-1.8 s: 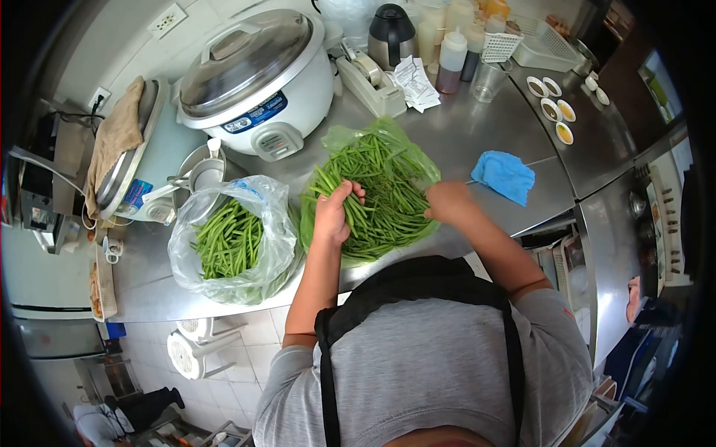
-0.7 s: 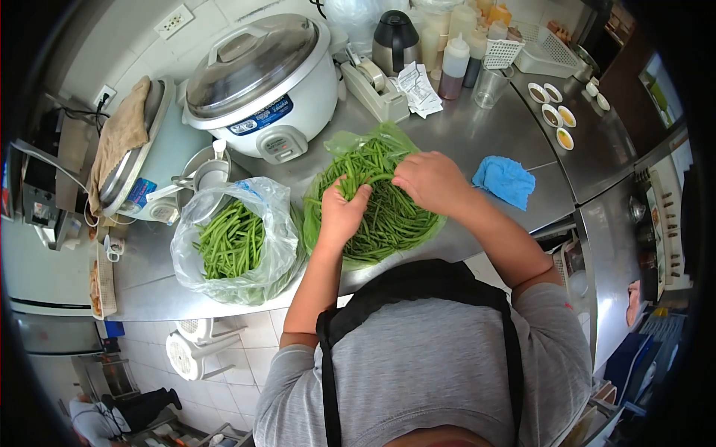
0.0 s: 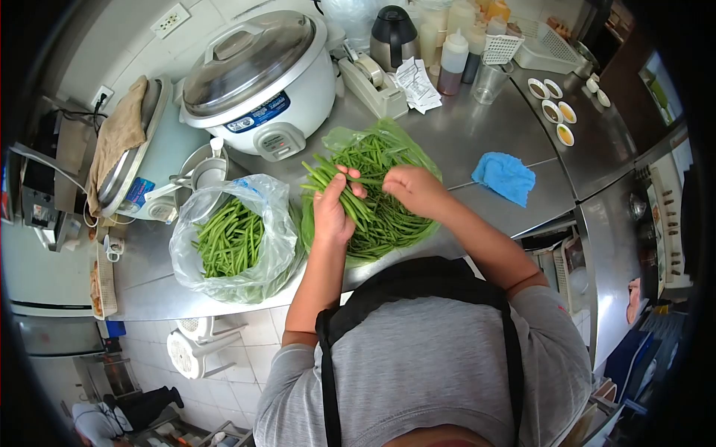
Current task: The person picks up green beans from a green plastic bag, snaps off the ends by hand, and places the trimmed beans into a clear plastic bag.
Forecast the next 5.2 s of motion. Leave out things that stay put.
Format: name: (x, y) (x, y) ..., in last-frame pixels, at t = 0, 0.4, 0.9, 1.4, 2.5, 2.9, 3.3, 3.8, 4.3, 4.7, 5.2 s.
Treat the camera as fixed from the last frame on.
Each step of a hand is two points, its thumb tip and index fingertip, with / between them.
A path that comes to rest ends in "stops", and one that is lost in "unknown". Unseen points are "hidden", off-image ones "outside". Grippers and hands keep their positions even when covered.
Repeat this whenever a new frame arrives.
bunch of green beans: (341, 192) (346, 197) (338, 196) (352, 191) (341, 188) (348, 188) (355, 191) (356, 192) (325, 212) (220, 225) hidden
left hand: (341, 175)/(342, 170) (345, 179)/(345, 176) (338, 175)/(340, 180) (374, 183)/(372, 180) (348, 172)/(347, 168) (366, 181)/(366, 178) (374, 189)/(373, 189) (369, 192)/(365, 184) (339, 207)/(331, 201) (223, 222)/(208, 212) (251, 205)/(250, 197)
right hand: (386, 185)/(389, 183) (409, 148)/(406, 149) (401, 189)/(404, 190) (384, 190)/(382, 188) (381, 191)/(377, 193) (387, 185)/(384, 193) (376, 184)/(377, 188) (384, 191)/(388, 191) (385, 175)/(384, 178) (394, 180)/(393, 182) (417, 167)/(414, 165)

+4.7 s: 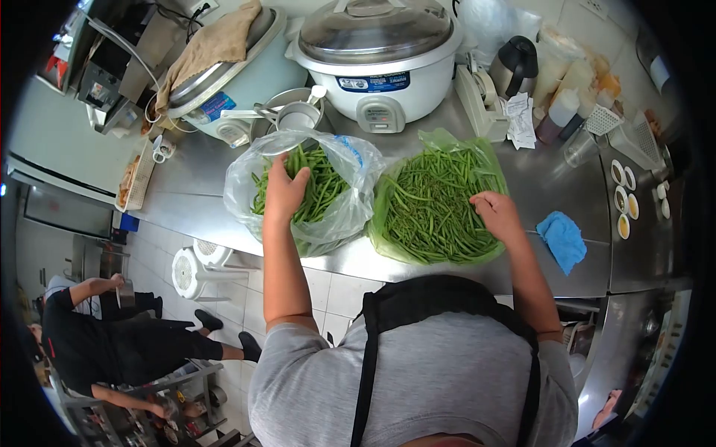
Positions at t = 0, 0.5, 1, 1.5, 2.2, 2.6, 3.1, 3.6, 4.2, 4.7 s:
bunch of green beans: hidden hidden hidden (495, 199) (442, 194) (448, 203) (451, 203) (447, 202) (450, 212) (426, 184)
left hand: (301, 168)/(288, 152) (337, 163)/(337, 156) (377, 166)/(380, 150) (438, 205)/(445, 199) (449, 196)/(453, 204) (456, 209)/(456, 217) (455, 211)/(452, 218) (449, 206)/(443, 208) (459, 216)/(462, 218) (411, 148)/(423, 160)
right hand: (478, 199)/(475, 200) (502, 197)/(498, 193) (478, 224)/(483, 222) (518, 202)/(519, 199) (473, 204)/(476, 195) (459, 209)/(466, 208) (472, 197)/(469, 191) (464, 211)/(463, 215) (463, 216)/(460, 224) (449, 214)/(447, 214)

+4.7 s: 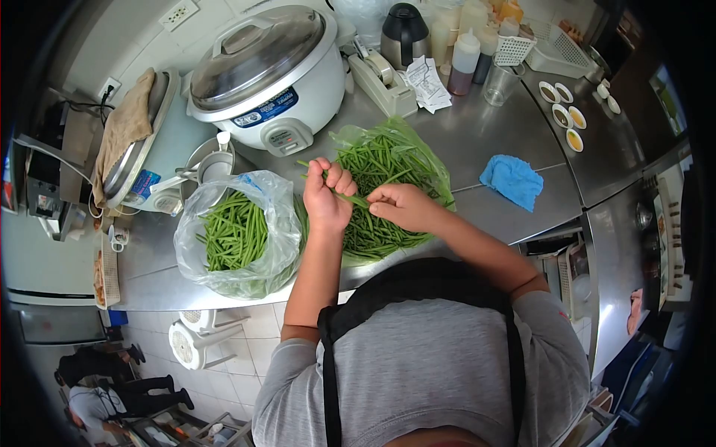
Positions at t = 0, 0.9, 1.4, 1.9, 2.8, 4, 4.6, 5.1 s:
bunch of green beans: (337, 189) (338, 196) (339, 197) (360, 188) (340, 181) (362, 186) (365, 193) (370, 173)
left hand: (310, 161)/(325, 168) (300, 170)/(322, 176) (311, 169)/(331, 177) (380, 185)/(379, 179) (344, 167)/(352, 169) (379, 182)/(382, 191) (380, 193)/(372, 186) (385, 170)/(385, 169)
right hand: (372, 207)/(372, 207) (376, 202)/(374, 209) (398, 199)/(402, 190) (389, 196)/(393, 187) (386, 196)/(390, 195) (390, 176)/(391, 171) (411, 175)/(416, 172) (404, 149)/(403, 154)

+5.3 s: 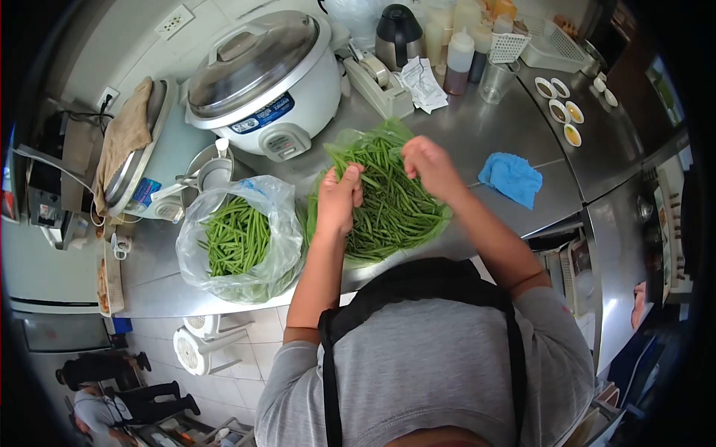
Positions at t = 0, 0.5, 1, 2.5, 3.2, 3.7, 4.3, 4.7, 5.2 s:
bunch of green beans: (341, 175) (385, 190) (346, 185) (341, 181) (337, 180) (358, 180) (334, 179) (375, 194) (354, 182)
left hand: (354, 167)/(360, 170) (402, 186)/(404, 184) (344, 168)/(353, 178) (351, 169)/(358, 172) (351, 175)/(355, 176) (368, 184)/(369, 180) (338, 167)/(345, 165) (385, 189)/(390, 189) (368, 183)/(369, 186)
right hand: (407, 150)/(402, 153) (397, 182)/(403, 183) (413, 210)/(422, 206) (392, 188)/(393, 193) (378, 186)/(381, 181) (391, 172)/(393, 168) (383, 195)/(382, 199) (393, 170)/(393, 182) (397, 212)/(405, 208)

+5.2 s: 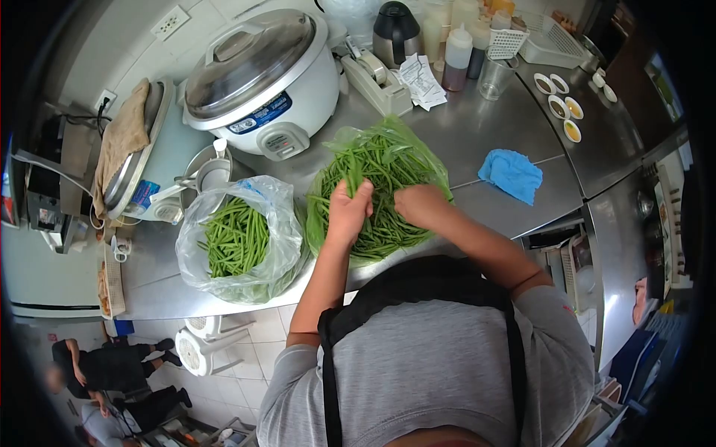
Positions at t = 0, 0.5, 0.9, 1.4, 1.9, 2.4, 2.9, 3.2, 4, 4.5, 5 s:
bunch of green beans: (354, 181) (370, 186) (364, 181) (332, 185) (320, 191) (331, 189) (348, 182) (349, 177) (327, 178) (324, 184) (342, 180)
left hand: (367, 182)/(368, 185) (382, 190)/(380, 183) (378, 183)/(381, 183) (343, 173)/(350, 173) (312, 172)/(325, 179) (338, 174)/(342, 180) (365, 172)/(368, 168) (365, 178)/(365, 177) (340, 168)/(339, 165) (338, 175)/(340, 174) (356, 181)/(353, 175)
right hand: (397, 210)/(405, 206) (406, 182)/(406, 178) (380, 167)/(379, 167) (388, 167)/(388, 166) (395, 177)/(403, 178) (396, 181)/(403, 181) (381, 186)/(387, 185) (379, 172)/(382, 167) (375, 186)/(379, 188) (376, 140)/(376, 154) (373, 184)/(380, 174)

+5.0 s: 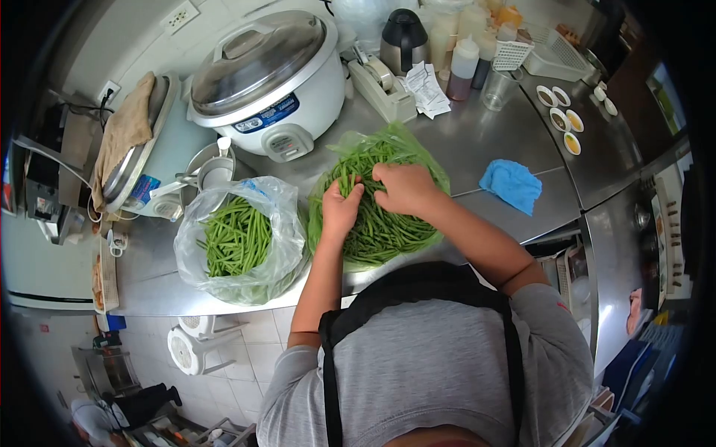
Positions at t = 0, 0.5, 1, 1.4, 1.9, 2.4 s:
bunch of green beans: (346, 184) (360, 184) (356, 180) (342, 182) (359, 186) (322, 191)
left hand: (360, 186)/(357, 180) (372, 190)/(371, 185) (373, 183)/(372, 181) (354, 175)/(353, 176) (373, 186)/(371, 184) (325, 175)/(325, 177)
right hand: (378, 190)/(385, 179) (376, 183)/(384, 180) (389, 170)/(389, 174) (388, 190)/(384, 192) (378, 194)/(380, 194) (375, 192)/(383, 191)

